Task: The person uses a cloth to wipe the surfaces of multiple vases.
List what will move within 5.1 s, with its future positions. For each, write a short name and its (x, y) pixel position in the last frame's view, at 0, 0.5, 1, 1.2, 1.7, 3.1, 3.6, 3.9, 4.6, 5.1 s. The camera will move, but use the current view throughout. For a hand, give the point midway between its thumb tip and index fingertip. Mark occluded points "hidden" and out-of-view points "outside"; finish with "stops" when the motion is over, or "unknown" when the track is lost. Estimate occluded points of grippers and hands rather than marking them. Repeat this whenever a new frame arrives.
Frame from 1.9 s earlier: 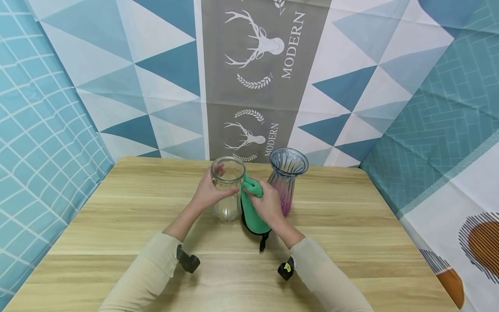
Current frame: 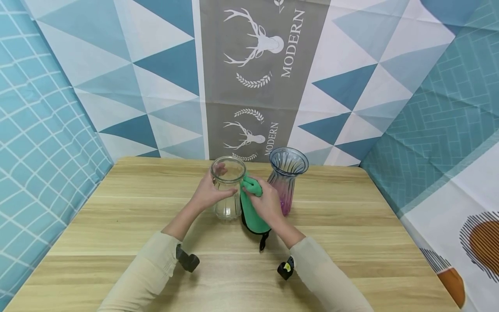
right hand: (241, 184) (240, 182) (240, 189) (240, 191) (240, 191) (239, 192) (238, 194) (240, 188) (239, 185) (240, 192)

